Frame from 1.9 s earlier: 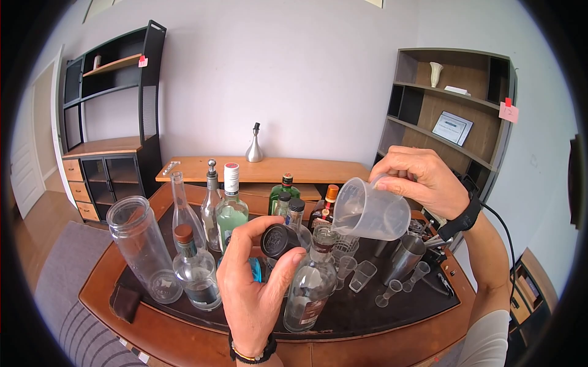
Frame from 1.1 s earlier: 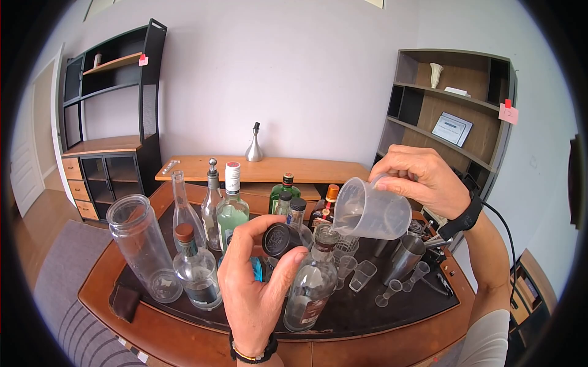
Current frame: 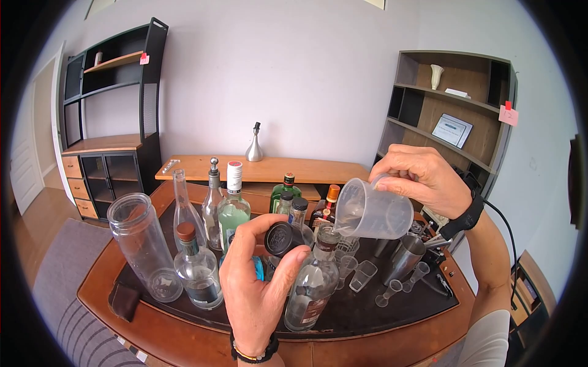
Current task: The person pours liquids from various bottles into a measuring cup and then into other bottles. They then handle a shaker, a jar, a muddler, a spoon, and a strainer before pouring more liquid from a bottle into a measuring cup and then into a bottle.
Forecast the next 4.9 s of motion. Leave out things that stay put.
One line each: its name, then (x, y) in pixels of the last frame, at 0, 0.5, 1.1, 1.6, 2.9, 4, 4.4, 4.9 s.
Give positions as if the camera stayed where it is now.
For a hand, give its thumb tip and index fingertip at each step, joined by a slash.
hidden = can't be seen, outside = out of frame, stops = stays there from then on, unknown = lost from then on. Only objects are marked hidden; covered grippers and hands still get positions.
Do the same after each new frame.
translucent plastic measuring cup: (374, 210) (374, 210) (373, 209) (375, 208) (364, 205) (394, 281) (374, 300) (375, 298)
black bottle cap: (283, 239) (282, 239) (283, 240) (285, 239) (282, 238) (309, 226) (337, 215) (334, 217)
right hand: (378, 188)/(375, 183) (377, 187)/(373, 183) (373, 188)/(371, 182) (376, 189)/(371, 181) (363, 190)/(356, 180) (415, 269)/(412, 266) (395, 296)/(393, 293) (397, 296)/(395, 293)

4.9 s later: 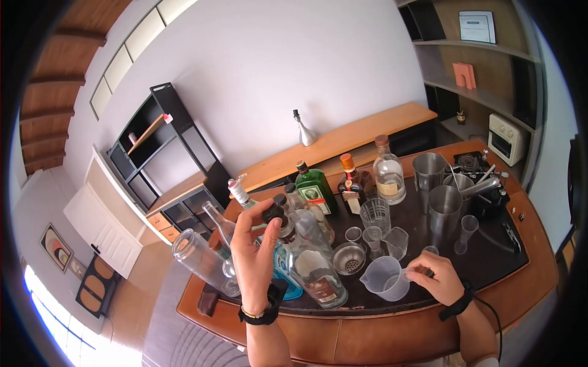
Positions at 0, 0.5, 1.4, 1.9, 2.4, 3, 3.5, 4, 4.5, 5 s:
left hand: (279, 221)/(270, 204) (282, 226)/(277, 209) (281, 227)/(277, 209) (292, 240)/(274, 206) (295, 246)/(283, 225) stops
right hand: (408, 277)/(409, 272) (409, 277)/(412, 273) (400, 286)/(403, 280) (385, 281)/(380, 258) (278, 233)/(258, 216) (279, 229)/(269, 218) (275, 232)/(276, 215) stops

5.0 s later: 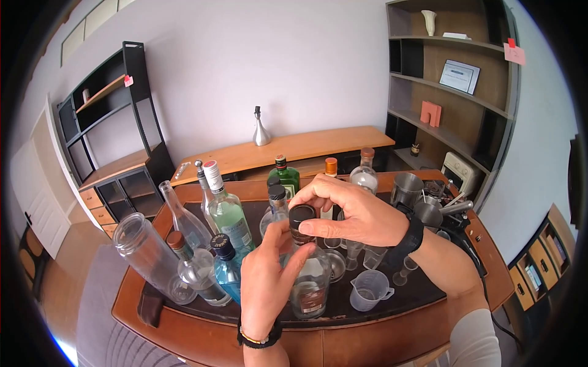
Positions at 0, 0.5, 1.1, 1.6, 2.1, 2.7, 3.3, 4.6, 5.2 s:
right hand: (302, 232)/(298, 209) (299, 229)/(307, 209) (303, 230)/(310, 212) (307, 229)/(304, 210) (308, 231)/(302, 206) (306, 231)/(308, 209) (308, 231)/(301, 208) (306, 232)/(307, 209) (305, 234)/(308, 212)

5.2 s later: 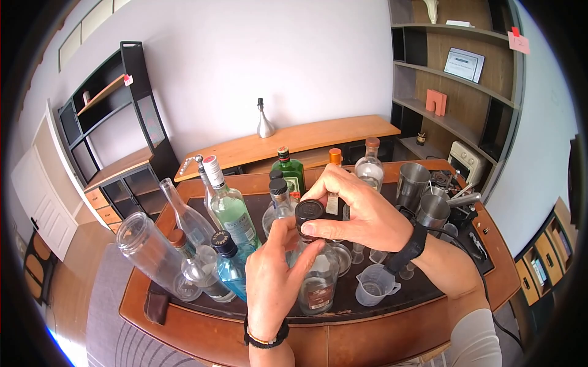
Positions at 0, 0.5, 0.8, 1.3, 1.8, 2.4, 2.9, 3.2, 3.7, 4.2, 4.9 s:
right hand: (306, 231)/(309, 207) (310, 231)/(300, 204) (312, 232)/(304, 207) (307, 230)/(324, 209) (310, 231)/(300, 208) (308, 232)/(299, 204) (305, 232)/(307, 209) (309, 235)/(302, 211) (309, 234)/(312, 214) (311, 233)/(304, 210) (306, 235)/(310, 210)

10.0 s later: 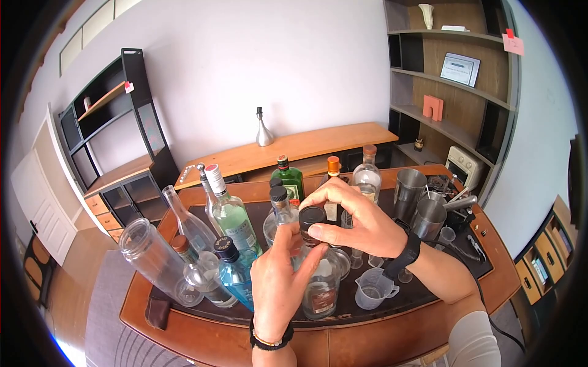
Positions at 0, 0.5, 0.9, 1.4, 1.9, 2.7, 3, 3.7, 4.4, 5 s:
right hand: (313, 233)/(307, 212) (310, 233)/(314, 215) (312, 233)/(311, 217) (313, 237)/(303, 211) (314, 233)/(303, 212) (312, 233)/(307, 212) (311, 235)/(314, 213) (311, 238)/(310, 211) (308, 231)/(320, 213) (316, 231)/(310, 208)

